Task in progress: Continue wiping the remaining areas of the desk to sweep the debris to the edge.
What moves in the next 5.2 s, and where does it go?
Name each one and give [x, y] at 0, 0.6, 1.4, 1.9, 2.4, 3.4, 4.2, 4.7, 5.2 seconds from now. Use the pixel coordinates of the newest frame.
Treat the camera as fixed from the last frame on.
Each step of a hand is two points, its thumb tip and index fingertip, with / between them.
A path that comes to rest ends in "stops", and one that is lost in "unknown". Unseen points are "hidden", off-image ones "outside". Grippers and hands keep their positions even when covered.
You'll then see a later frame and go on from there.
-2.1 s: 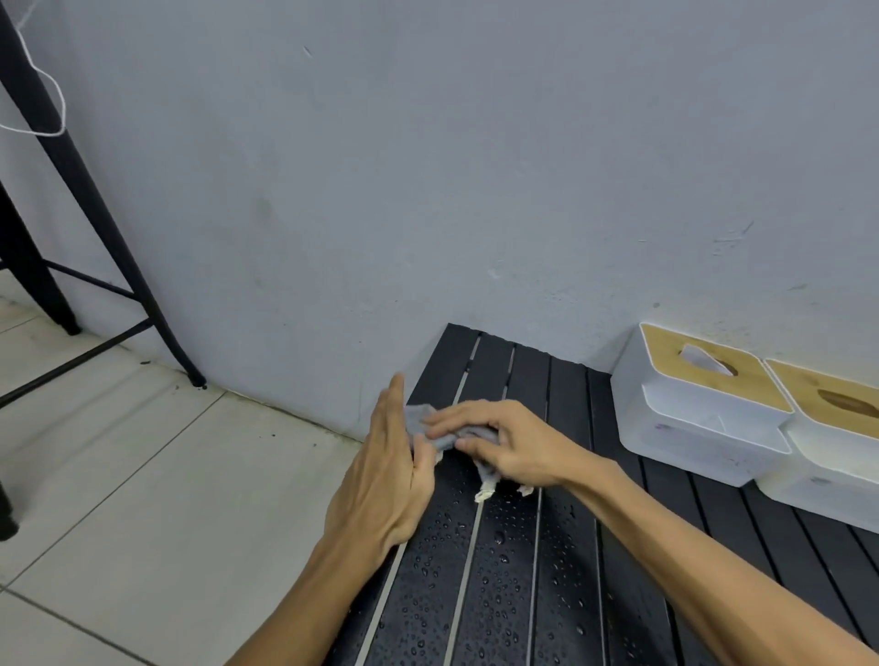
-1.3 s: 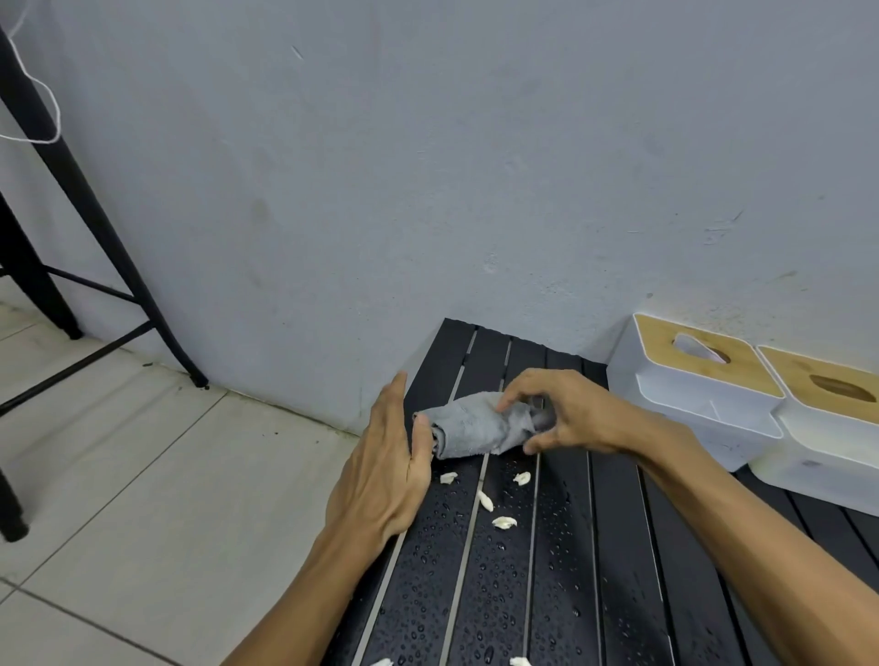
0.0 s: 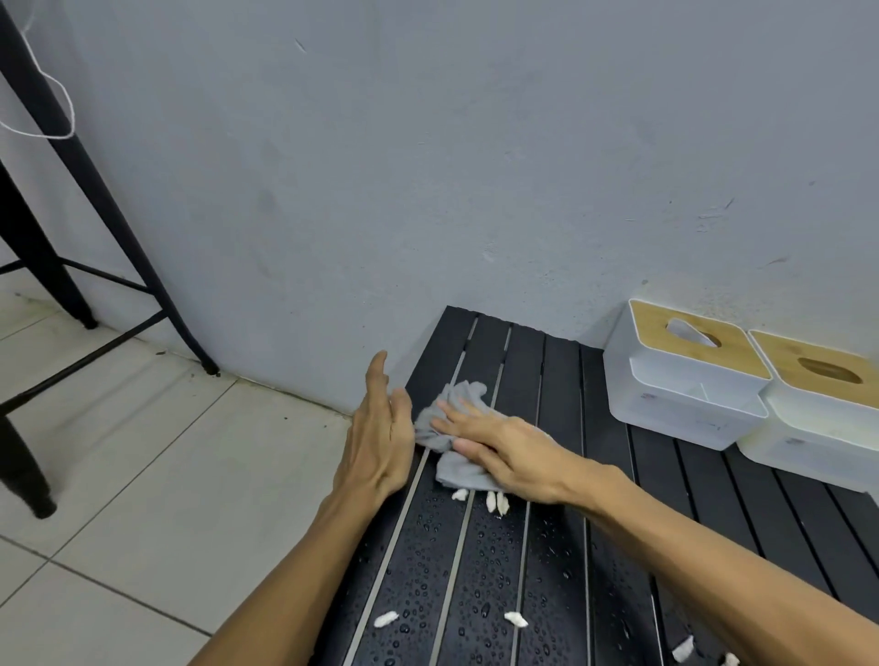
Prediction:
grey cleaning cloth: [467, 437] [451, 398] [538, 482] [557, 431] [589, 465] [501, 459] [412, 505] [361, 596] [352, 605]
small white debris bits: [492, 503] [543, 606] stops
left hand: [398, 387]/[386, 349] [387, 374]/[377, 345] [388, 417]/[422, 417] [394, 434]/[405, 403] [393, 436]/[407, 403] [392, 435]/[402, 401] [374, 426]/[383, 411] [316, 485]/[356, 457] [284, 494]/[324, 478]
right hand: [456, 441]/[430, 418] [425, 404]/[411, 372] [515, 433]/[497, 454] [528, 438]/[507, 419] [581, 429]/[542, 423] [484, 475]/[465, 444] [405, 534]/[382, 491] [364, 618]/[335, 563] outside/[290, 601]

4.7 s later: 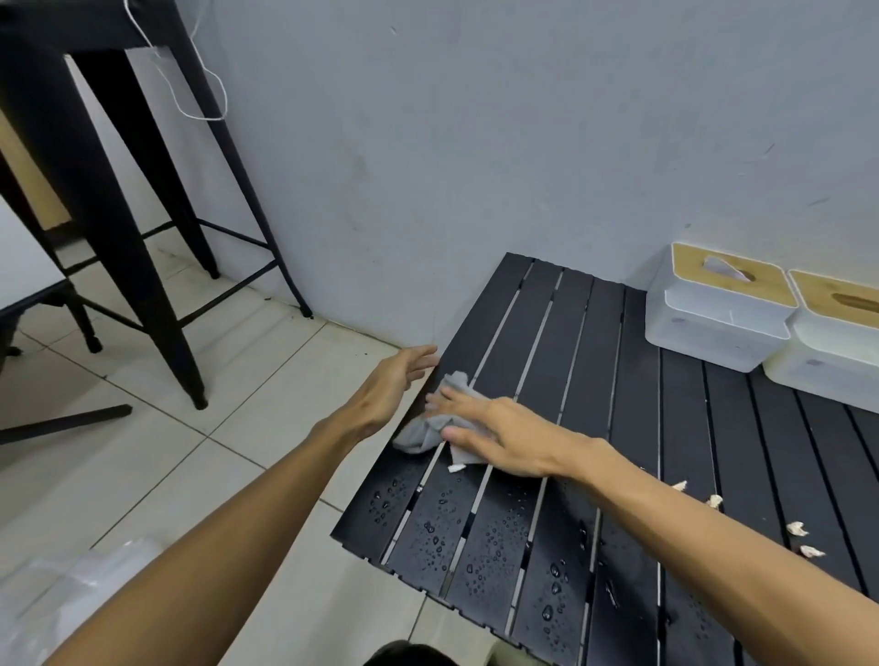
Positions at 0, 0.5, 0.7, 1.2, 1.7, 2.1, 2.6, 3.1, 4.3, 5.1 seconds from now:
grey cleaning cloth: [442, 422] [437, 424] [439, 470] [463, 405] [443, 494] [490, 543] [477, 497] [507, 481] [593, 505] [663, 468]
small white debris bits: [711, 501] [711, 501] [711, 501] [711, 501] [711, 501] [711, 501] [711, 501] [711, 501] [748, 549] outside
left hand: [414, 348]/[437, 345] [393, 355]/[414, 358] [395, 353]/[419, 368] [416, 359]/[435, 369] [419, 405]/[430, 387] [420, 398]/[428, 383] [406, 385]/[415, 365] [421, 424]/[427, 384] [423, 427]/[423, 389] [446, 426]/[438, 387]
right hand: [445, 430]/[424, 404] [421, 455]/[397, 421] [446, 514]/[416, 485] [416, 436]/[398, 421] [405, 575]/[372, 505] [479, 617]/[437, 579] [433, 560]/[414, 511] [454, 527]/[447, 467] [590, 504]/[583, 496] [631, 468]/[630, 456]

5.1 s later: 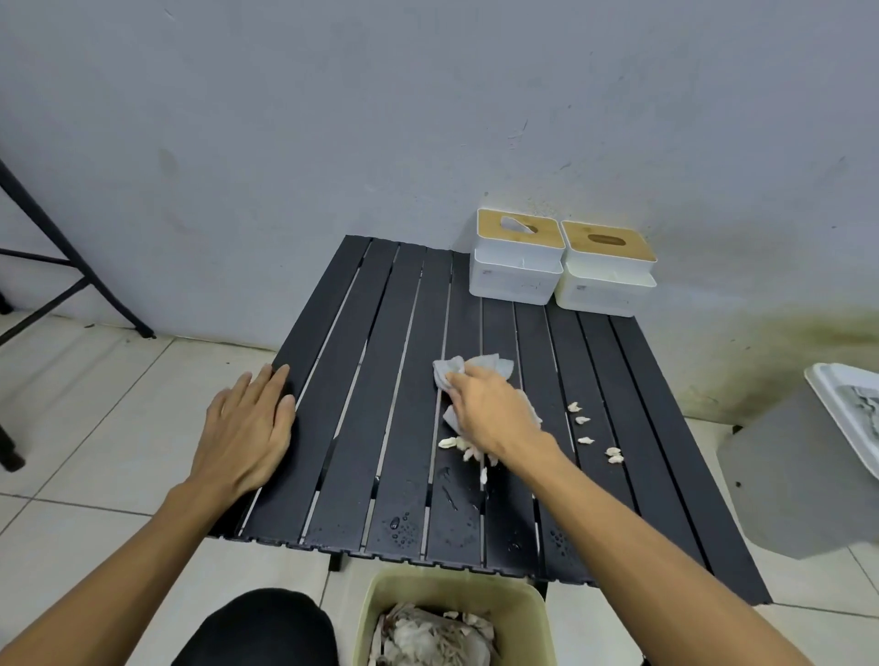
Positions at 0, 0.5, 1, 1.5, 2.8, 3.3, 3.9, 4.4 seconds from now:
grey cleaning cloth: [481, 389] [548, 384] [526, 435] [624, 403] [576, 416] [570, 496] [626, 501] [587, 425]
small white debris bits: [474, 452] [474, 452] [474, 452] [474, 452] [474, 452] [504, 494] stops
left hand: [286, 398]/[280, 367] [331, 389]/[322, 360] [332, 391]/[324, 363] stops
right hand: [456, 395]/[458, 387] [538, 347]/[531, 358] [520, 397]/[514, 411] [601, 409]/[590, 390] [576, 408]/[554, 393] [559, 490]/[539, 471] [596, 515]/[603, 489] [557, 433]/[563, 406]

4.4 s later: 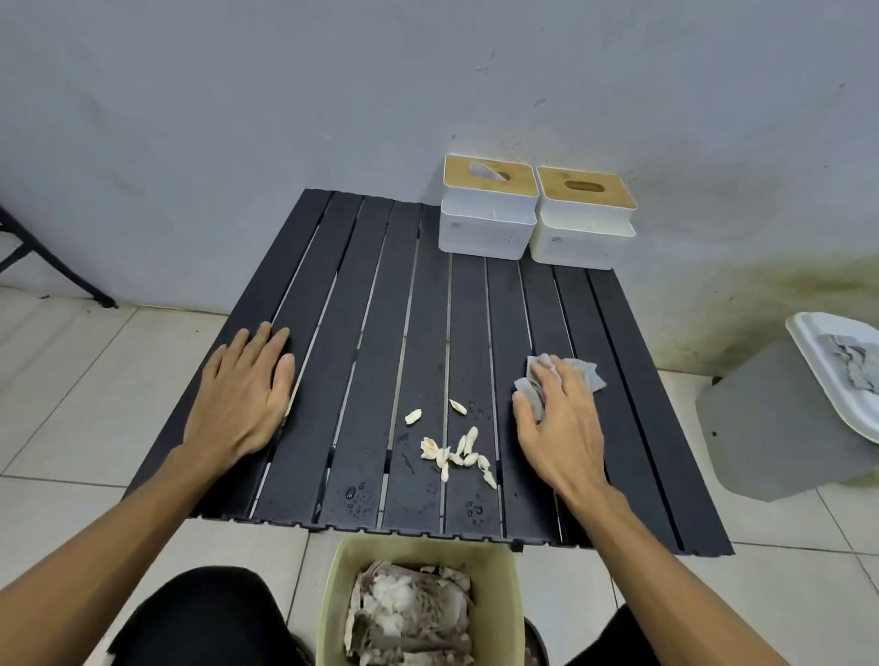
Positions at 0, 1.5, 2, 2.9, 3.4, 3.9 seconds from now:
grey cleaning cloth: [555, 384] [480, 347] [428, 455] [433, 472] [451, 460] [414, 334]
small white debris bits: [453, 448] [453, 448] [449, 510] [433, 529] hidden hidden
right hand: [523, 394]/[531, 366] [455, 364]/[470, 321] [451, 472]/[417, 438] [453, 502]/[421, 458] [481, 468]/[449, 427] [417, 358]/[404, 322]

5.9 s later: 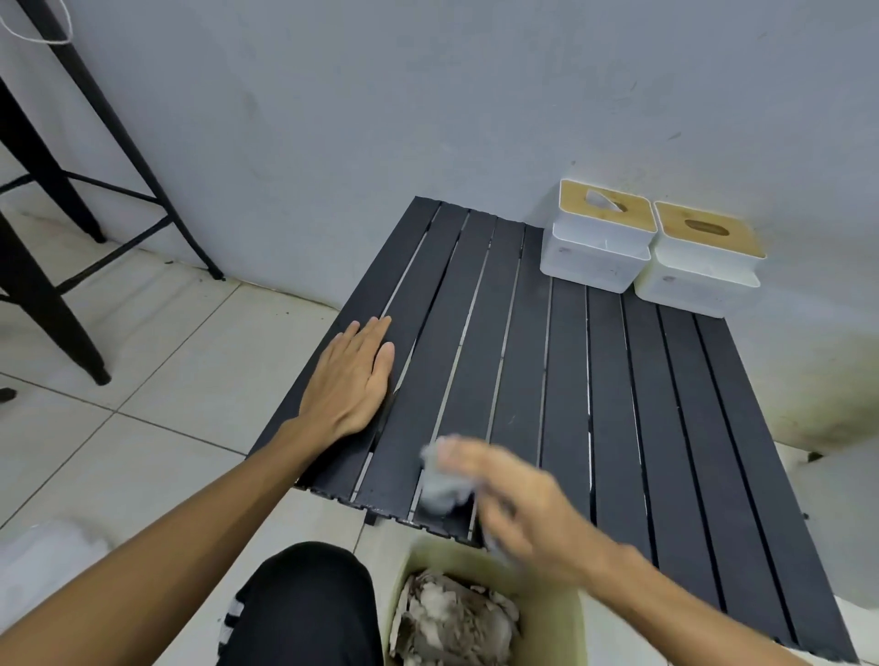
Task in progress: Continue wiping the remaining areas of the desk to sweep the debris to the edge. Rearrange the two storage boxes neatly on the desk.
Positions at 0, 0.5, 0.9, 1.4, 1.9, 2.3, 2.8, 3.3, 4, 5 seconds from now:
grey cleaning cloth: [450, 481] [362, 399] [372, 332] [263, 498] [377, 298] [312, 456] [583, 515] [739, 515] [713, 490] hidden
left hand: [386, 346]/[384, 318] [323, 334]/[331, 314] [300, 319]/[316, 308] [282, 310]/[306, 309] [280, 313]/[305, 313] [334, 338]/[351, 327] [348, 356]/[346, 333] [339, 353]/[340, 333] [349, 360]/[350, 336] [581, 232]/[564, 205]
right hand: [491, 483]/[440, 448] [366, 429]/[350, 383] [362, 339]/[369, 310] [260, 508]/[242, 475] [379, 306]/[376, 292] [327, 490]/[306, 443] [632, 564]/[611, 505] [781, 559]/[809, 521] [728, 520]/[746, 475] [661, 235]/[663, 249]

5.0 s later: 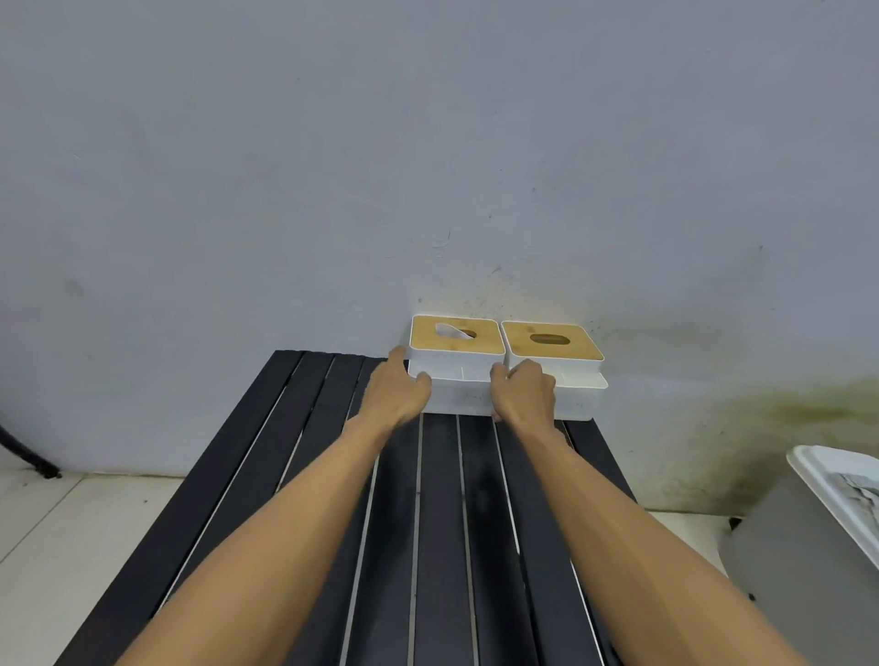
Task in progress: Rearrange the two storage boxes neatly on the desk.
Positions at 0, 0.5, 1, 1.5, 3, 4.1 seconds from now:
white box with wooden lid and protruding tissue: [457, 364] [456, 364] [392, 346] [359, 359] stops
white box with wooden lid and empty slot: [556, 368] [556, 368] [556, 368] [556, 368] [550, 371] [482, 364]
left hand: [423, 373]/[405, 347] [409, 374]/[416, 382] [339, 357]/[347, 372] [309, 365]/[317, 370] [526, 370]/[503, 366] [434, 370]/[450, 379]
right hand: [500, 362]/[510, 371] [497, 372]/[503, 374] [442, 358]/[436, 372] [406, 365]/[401, 374] [591, 378]/[604, 383] [531, 377]/[525, 384]

